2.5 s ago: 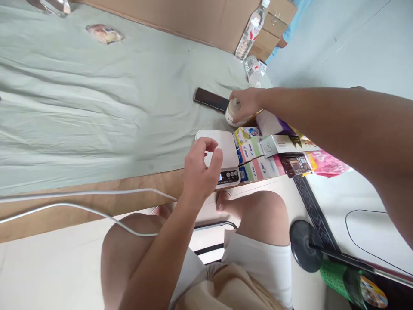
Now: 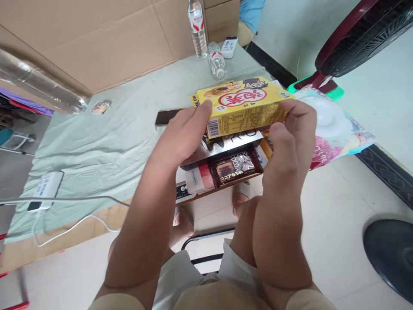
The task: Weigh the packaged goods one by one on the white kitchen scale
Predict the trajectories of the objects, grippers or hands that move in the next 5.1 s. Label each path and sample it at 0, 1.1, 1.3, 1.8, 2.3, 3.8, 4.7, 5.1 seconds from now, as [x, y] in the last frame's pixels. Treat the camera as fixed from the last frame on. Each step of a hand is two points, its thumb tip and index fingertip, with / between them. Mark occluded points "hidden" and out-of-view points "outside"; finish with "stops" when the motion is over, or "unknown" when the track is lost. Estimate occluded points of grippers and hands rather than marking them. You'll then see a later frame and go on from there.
yellow cream puff box: [244, 105] [148, 180] [156, 181] [156, 180] [156, 178] [142, 169] [88, 193] [73, 204]

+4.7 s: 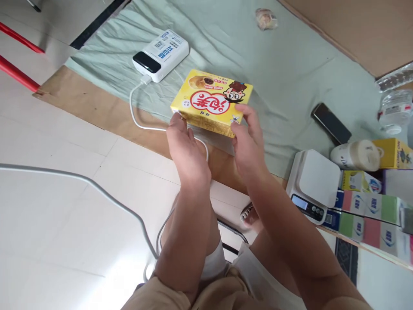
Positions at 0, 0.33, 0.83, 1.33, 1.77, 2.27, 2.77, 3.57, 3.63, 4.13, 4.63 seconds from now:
yellow cream puff box: [212, 102] [182, 95] [174, 85] stops
brown cocoa biscuit packet: outside outside outside outside outside outside outside [369, 192] [369, 192] [348, 189] [324, 184]
left hand: [175, 115]/[192, 108] [171, 118]/[189, 113] [193, 130]/[216, 134] [390, 250]/[366, 237] outside outside outside [331, 180]/[320, 174] [333, 181]/[321, 175] [330, 202]/[330, 182] [308, 191]/[316, 173]
right hand: [233, 124]/[233, 109] [206, 122]/[205, 108] [349, 188]/[341, 169] outside outside outside outside [372, 243]/[378, 239] [382, 245]/[378, 241] [403, 253]/[381, 245] outside

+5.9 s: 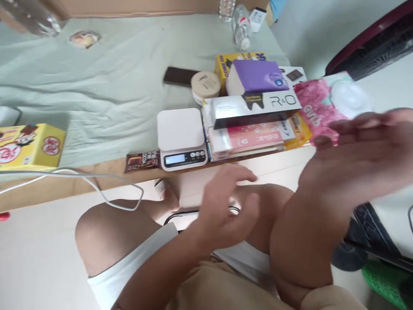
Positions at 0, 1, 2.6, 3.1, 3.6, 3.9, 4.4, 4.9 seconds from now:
yellow soap packet: [299, 130] [306, 126] [165, 180] [171, 140] [153, 129] [153, 129] [153, 129] [170, 134]
left hand: [248, 194]/[253, 184] [294, 154]/[296, 153] [102, 180]/[114, 176] unknown
right hand: [365, 127]/[364, 129] [315, 143]/[298, 141] [173, 169]/[185, 154] [171, 145]/[175, 131] unknown

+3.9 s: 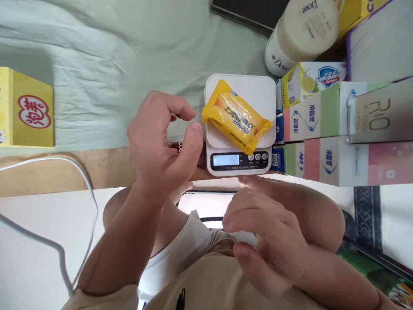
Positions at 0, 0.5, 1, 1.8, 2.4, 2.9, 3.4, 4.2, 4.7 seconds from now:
brown cocoa biscuit packet: [181, 149] [181, 149] [177, 152] [170, 150] [189, 150] stops
yellow soap packet: [236, 117] [236, 117] [232, 117] [186, 165] stops
clear-wrapped pastry: hidden hidden hidden hidden hidden outside outside outside [398, 259]
left hand: [200, 125]/[197, 121] [190, 130]/[186, 109] [165, 162]/[174, 147] [164, 167]/[162, 143] unknown
right hand: [232, 244]/[225, 234] [227, 213]/[222, 214] [226, 143]/[235, 117] [194, 182]/[193, 174] [367, 234]/[368, 193] [400, 185]/outside [399, 182]/outside outside unknown

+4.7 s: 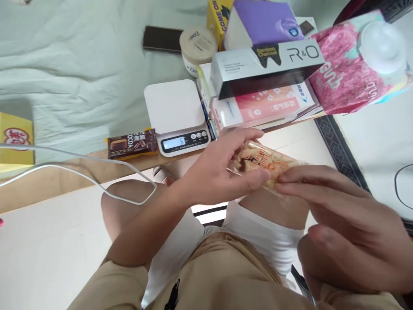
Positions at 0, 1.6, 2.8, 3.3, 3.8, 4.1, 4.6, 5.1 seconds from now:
brown cocoa biscuit packet: [132, 144] [132, 144] [85, 142] [106, 145] [129, 137] [132, 141] [134, 145] [130, 144]
yellow soap packet: [136, 155] [136, 155] [88, 123] [114, 135] [138, 137] [142, 139] [147, 144] [139, 139]
clear-wrapped pastry: [265, 164] [170, 115] [132, 130] [115, 162] hidden hidden hidden hidden
left hand: [267, 171]/[262, 136] [151, 148]/[143, 122] [100, 150]/[99, 142] [104, 159]/[113, 139] [140, 161]/[123, 143] [145, 157]/[136, 146] [132, 159]/[132, 119] [126, 160]/[126, 128]

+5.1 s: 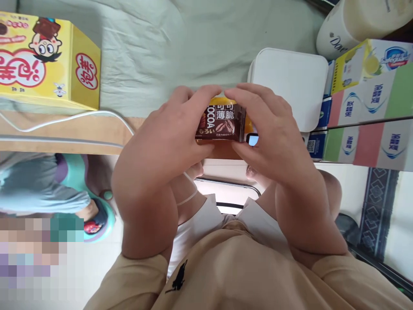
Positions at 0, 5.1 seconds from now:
brown cocoa biscuit packet: [219, 121] [229, 115]
yellow soap packet: [244, 123] [236, 131]
left hand: [209, 140]/[221, 98] [411, 294]/[358, 172]
right hand: [234, 133]/[219, 97] outside/[394, 15]

